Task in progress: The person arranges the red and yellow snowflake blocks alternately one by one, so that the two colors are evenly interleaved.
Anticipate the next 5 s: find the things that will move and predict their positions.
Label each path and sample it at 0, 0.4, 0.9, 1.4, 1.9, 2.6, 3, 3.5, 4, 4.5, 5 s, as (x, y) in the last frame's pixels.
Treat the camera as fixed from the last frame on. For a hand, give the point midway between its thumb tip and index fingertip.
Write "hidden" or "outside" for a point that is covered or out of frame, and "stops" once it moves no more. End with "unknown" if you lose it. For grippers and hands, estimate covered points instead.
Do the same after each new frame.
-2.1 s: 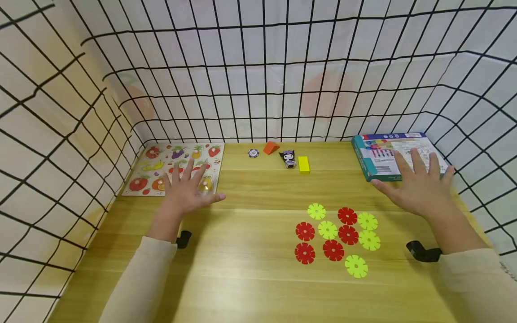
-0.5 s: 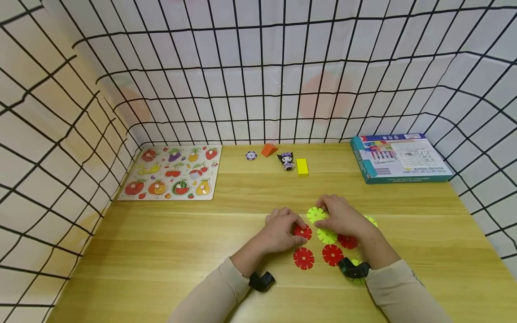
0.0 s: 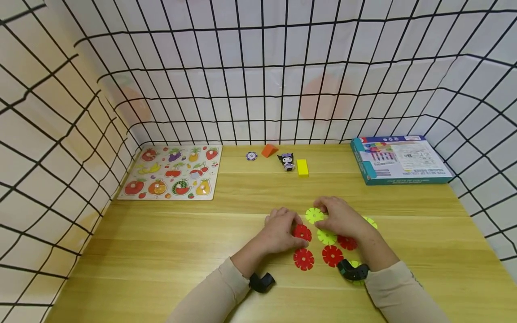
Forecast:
red snowflake block: (302, 234) (298, 230) (255, 229) (209, 217) (204, 216) stops
yellow snowflake block: (315, 216) (316, 218) (312, 218) (302, 215) (247, 221) (222, 216) stops
left hand: (308, 233) (304, 227) (260, 224) (215, 212) (209, 213) (210, 212) (211, 211) (221, 214) stops
right hand: (317, 216) (319, 219) (313, 217) (304, 211) (248, 216) (226, 213) (222, 214) (247, 220) (299, 257) (305, 258) (298, 256)

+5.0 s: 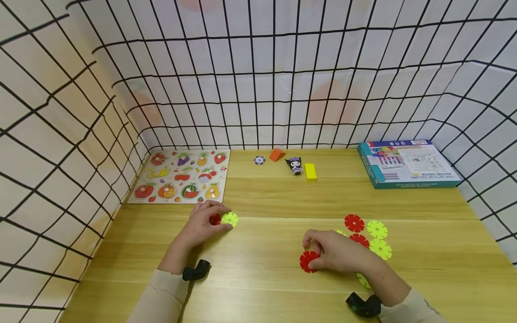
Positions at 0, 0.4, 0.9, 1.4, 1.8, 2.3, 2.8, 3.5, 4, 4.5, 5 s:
red snowflake block: (309, 261) (283, 234) (254, 215) (248, 217) stops
yellow snowflake block: (340, 232) (340, 232) (340, 232) (340, 232) (340, 232) (340, 232) (340, 232) (341, 238) (338, 236) (303, 233) (271, 215)
left hand: (234, 218) (234, 219) (235, 219) (235, 219) (235, 218) (237, 216) (252, 218) stops
right hand: (310, 258) (283, 234) (254, 212) (250, 212) (249, 213) (263, 205) (315, 214) (338, 238) (337, 235) (302, 227) (275, 211)

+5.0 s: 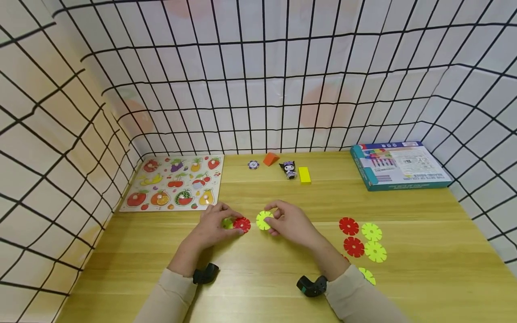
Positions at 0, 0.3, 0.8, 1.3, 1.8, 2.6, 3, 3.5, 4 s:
red snowflake block: (340, 263) (340, 263) (340, 263) (340, 263) (340, 263) (340, 264) (336, 261) (302, 242) (280, 224)
left hand: (247, 224) (247, 224) (247, 224) (247, 225) (258, 221) (265, 225) stops
right hand: (268, 216) (265, 214) (265, 220) (264, 221) (287, 215) (342, 264) (340, 260) (305, 236) (284, 219)

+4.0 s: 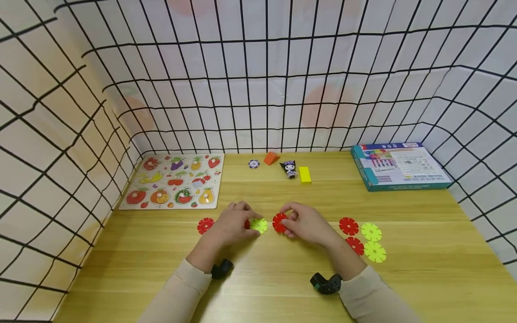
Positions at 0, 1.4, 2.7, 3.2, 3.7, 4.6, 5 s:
yellow snowflake block: (364, 280) (364, 280) (362, 279) (315, 242) (297, 226) stops
left hand: (265, 225) (270, 225) (284, 227) (285, 227) (284, 227) (285, 227) (293, 225)
right hand: (284, 218) (316, 228) (360, 278) (317, 236) (299, 222) (312, 211) (347, 214)

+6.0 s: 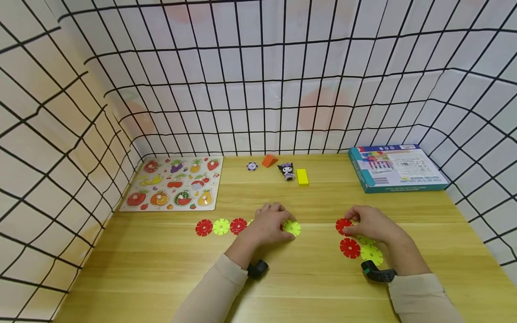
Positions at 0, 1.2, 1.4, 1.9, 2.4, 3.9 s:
red snowflake block: (345, 226) (319, 219) (312, 228) (309, 228) (314, 229) (314, 229)
yellow snowflake block: (364, 240) (364, 240) (364, 240) (364, 240) (364, 240) (354, 220)
left hand: (299, 229) (299, 228) (299, 229) (299, 229) (301, 228) (314, 229)
right hand: (347, 225) (322, 220) (315, 222) (314, 224) (350, 215) (355, 214)

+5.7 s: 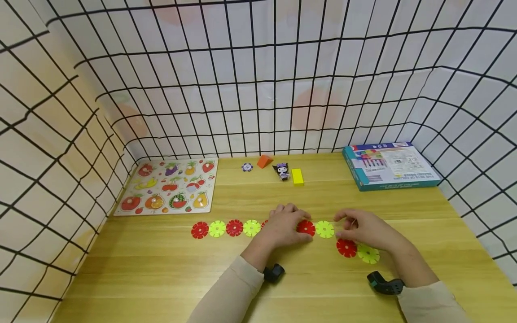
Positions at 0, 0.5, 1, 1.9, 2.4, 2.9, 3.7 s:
red snowflake block: (347, 248) (347, 246) (346, 244) (343, 230) stops
yellow snowflake block: (368, 254) (368, 254) (368, 254) (368, 254) (368, 254) (369, 251) (363, 229)
left hand: (315, 227) (329, 227) (326, 228) (326, 229) (333, 229) (346, 229) (346, 229)
right hand: (337, 228) (347, 245) (346, 236) (349, 224) (359, 232) (368, 249) (364, 223)

